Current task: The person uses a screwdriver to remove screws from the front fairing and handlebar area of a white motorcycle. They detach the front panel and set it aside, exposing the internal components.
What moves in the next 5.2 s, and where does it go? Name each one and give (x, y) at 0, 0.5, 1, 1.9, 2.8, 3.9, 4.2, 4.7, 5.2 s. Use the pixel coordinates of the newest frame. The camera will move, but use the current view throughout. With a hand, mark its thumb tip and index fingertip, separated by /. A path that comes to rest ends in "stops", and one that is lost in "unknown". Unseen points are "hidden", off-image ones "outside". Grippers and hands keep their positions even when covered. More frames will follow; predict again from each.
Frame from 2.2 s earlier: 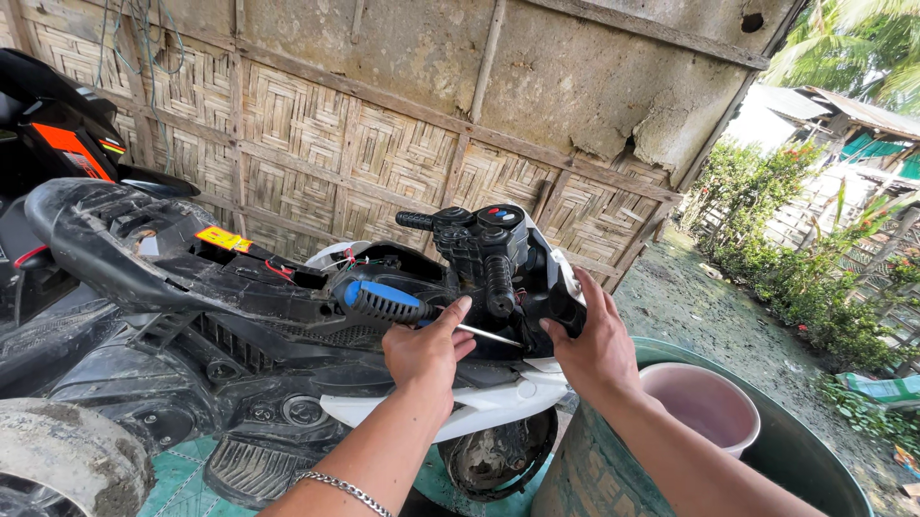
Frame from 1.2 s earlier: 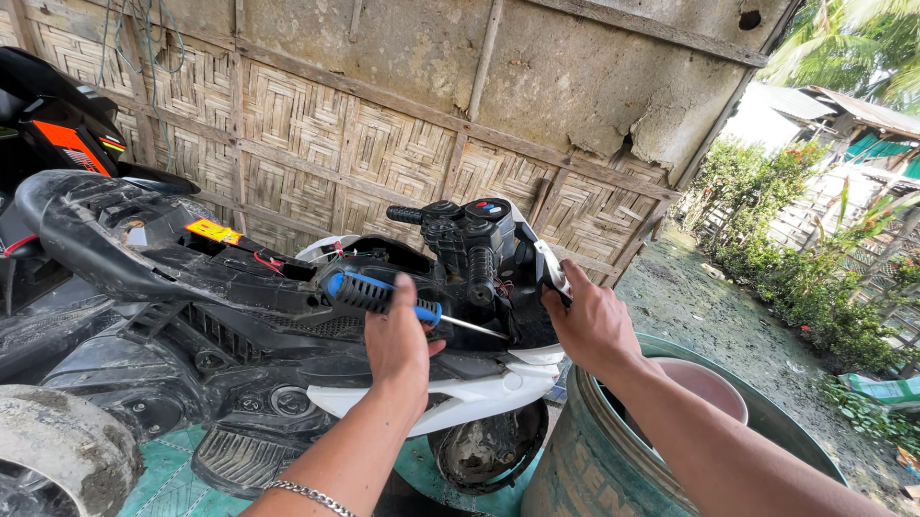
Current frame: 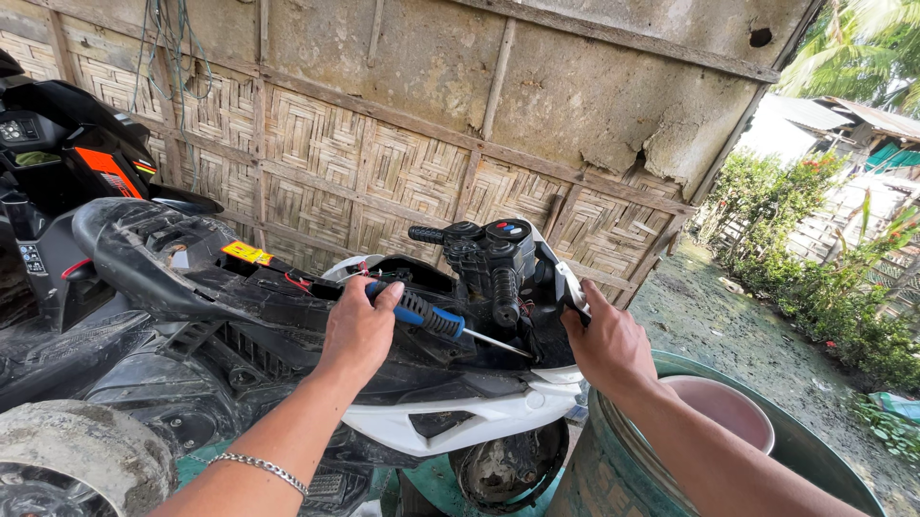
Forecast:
left hand: (399, 280)/(375, 282) (404, 290)/(395, 278) (413, 273)/(394, 271) (410, 294)/(387, 299) (419, 315)/(410, 300) (413, 290)/(390, 310) (412, 298)/(389, 316) (408, 300)/(377, 325) (420, 302)/(387, 312)

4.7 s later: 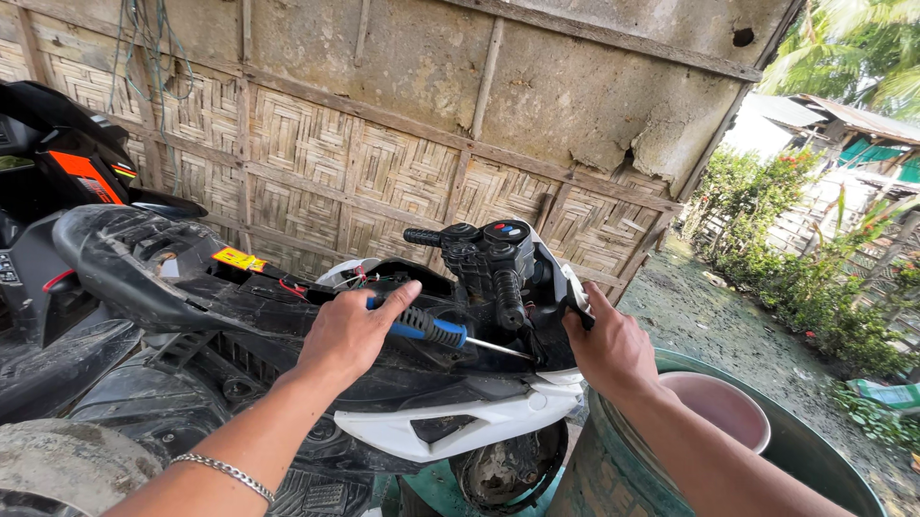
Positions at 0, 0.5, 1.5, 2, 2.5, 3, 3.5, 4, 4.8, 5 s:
blue and black screwdriver: (440, 330) (443, 330) (443, 331) (440, 330) (439, 333) (431, 326) (417, 341) (395, 354) (403, 491) outside
left hand: (407, 303)/(376, 329) (420, 305)/(385, 316) (414, 299)/(391, 325) (411, 296)/(394, 321) (409, 298)/(390, 327) (400, 288)/(382, 312) (383, 298)/(366, 334) (359, 306)/(344, 343) (395, 432)/(385, 443) (413, 476)/(399, 483)
right hand: (569, 315)/(588, 285) (574, 317)/(590, 287) (567, 315)/(589, 283) (565, 317)/(591, 283) (542, 362)/(533, 364) (559, 365)/(558, 366) (538, 350)/(541, 362) (467, 355)/(470, 358) (421, 447)/(418, 444) (436, 474)/(428, 470)

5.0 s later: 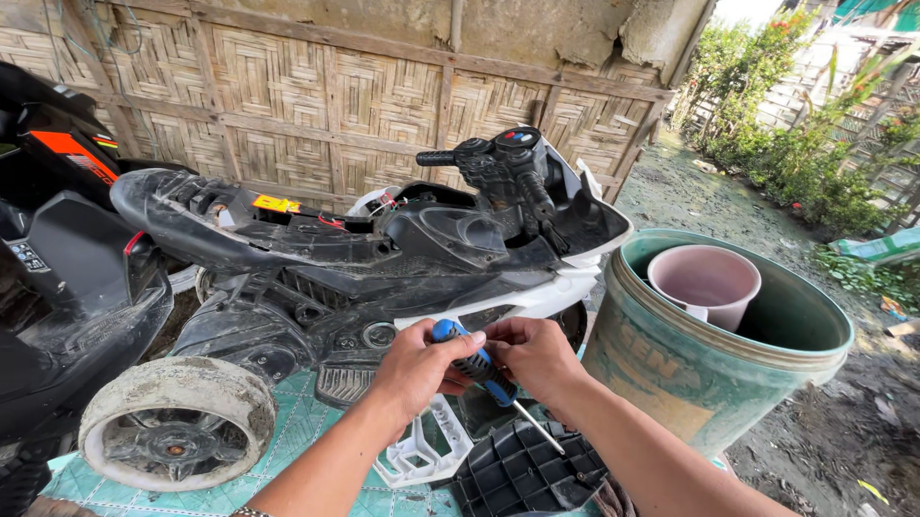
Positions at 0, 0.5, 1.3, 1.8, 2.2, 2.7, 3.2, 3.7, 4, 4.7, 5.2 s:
blue and black screwdriver: (486, 373) (542, 486) outside (458, 371) (389, 244) (411, 211) (366, 248) (369, 173) (383, 162) (353, 210) (353, 209)
left hand: (478, 334)/(464, 346) (539, 448)/(515, 450) (579, 516)/(553, 508) (417, 329)/(419, 357) (393, 275)/(407, 258) (375, 311)/(380, 312) (291, 306)/(288, 299) (296, 205)/(285, 205) (233, 156)/(229, 155) (219, 179)/(176, 165) (216, 179)/(176, 163)
right hand: (489, 340)/(481, 340) (541, 467)/(537, 463) outside/(564, 515) (458, 399)/(462, 408) (395, 260)/(385, 276) (383, 230)/(384, 231) (373, 238)/(394, 224) (382, 151)/(382, 167) (378, 132)/(383, 155) (329, 201)/(365, 224) (332, 201)/(366, 222)

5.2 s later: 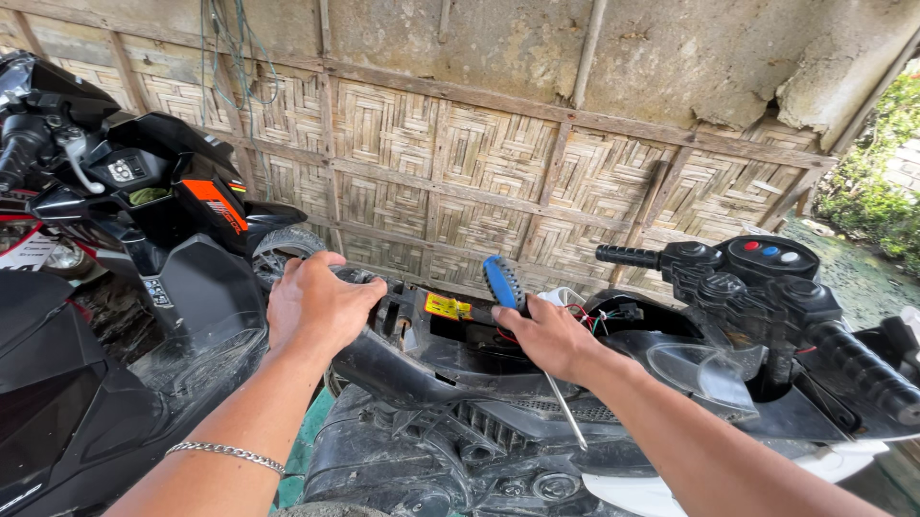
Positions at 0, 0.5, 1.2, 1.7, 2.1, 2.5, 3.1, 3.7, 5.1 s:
blue and black screwdriver: (519, 319) (630, 257) (630, 245) (640, 241) (662, 242) (661, 238) (703, 222) (676, 244) (768, 238)
black and white toy motorcycle: (548, 408) (554, 404) (549, 400) (549, 403) (552, 409) (550, 403) (555, 419) (563, 421) (532, 426)
left hand: (380, 285)/(336, 261) (366, 267)/(324, 256) (363, 278)/(303, 278) (360, 274)/(325, 275) (359, 268)/(305, 261) (352, 267)/(294, 241) (349, 275)/(293, 252) (344, 279)/(272, 264) (629, 321)/(626, 285)
right hand: (499, 311)/(528, 331) (595, 266)/(605, 264) (619, 264)/(643, 251) (641, 258)/(657, 252) (662, 262)/(676, 255) (664, 261)/(673, 249) (708, 249)/(717, 247) (688, 268)/(695, 258) (768, 269)/(781, 258)

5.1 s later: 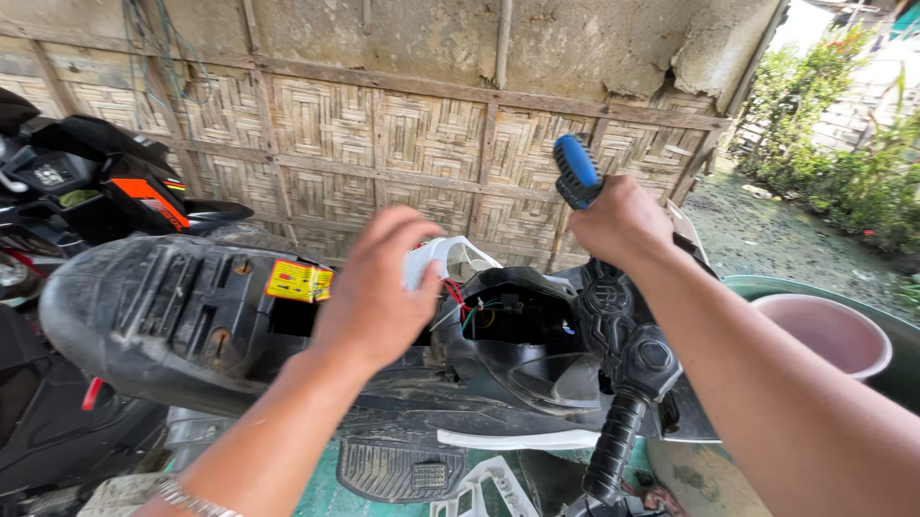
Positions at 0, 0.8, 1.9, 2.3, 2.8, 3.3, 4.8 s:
blue and black screwdriver: (589, 194) (610, 191) (537, 175) (574, 159) (592, 156) (517, 168) (487, 245)
black and white toy motorcycle: (417, 382) (413, 391) (419, 387) (412, 391) (396, 389) (404, 390) (401, 372)
left hand: (433, 269)/(431, 238) (507, 287)/(528, 276) (485, 298)/(508, 260) (471, 288)/(502, 256) (464, 292)/(494, 258) (474, 294)/(502, 267) (477, 243)/(448, 220)
right hand: (588, 220)/(606, 211) (607, 223)/(615, 205) (519, 198)/(537, 188) (551, 179)/(575, 177) (560, 176)/(576, 170) (521, 172)/(503, 145) (498, 258)/(479, 227)

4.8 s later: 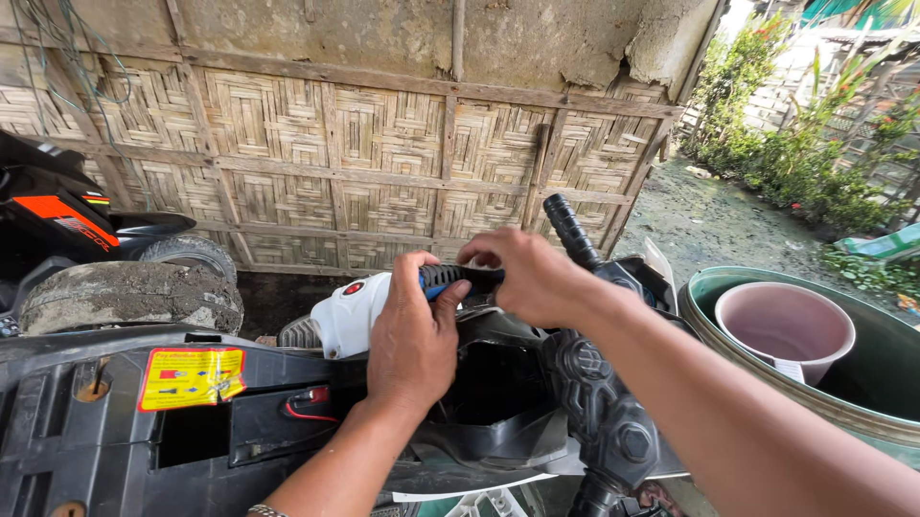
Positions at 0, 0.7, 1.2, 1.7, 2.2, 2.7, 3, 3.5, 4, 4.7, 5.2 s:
blue and black screwdriver: (474, 280) (506, 275) (512, 272) (508, 273) (510, 274) (508, 276) (515, 275) (522, 271) (508, 271) (512, 269) (511, 277)
left hand: (465, 282)/(428, 256) (483, 271)/(449, 251) (490, 279)/(460, 255) (478, 264)/(449, 254) (481, 266)/(452, 256) (486, 258)/(447, 268) (497, 255)/(457, 273) (503, 245)/(460, 275) (482, 251)/(446, 255) (483, 269)/(463, 236) (495, 254)/(439, 302)
right hand: (486, 292)/(461, 257) (581, 263)/(572, 262) (566, 270)/(573, 270) (561, 268)/(569, 270) (560, 272)/(561, 272) (560, 271)/(562, 273) (561, 270)/(564, 273) (559, 269)/(557, 271) stops

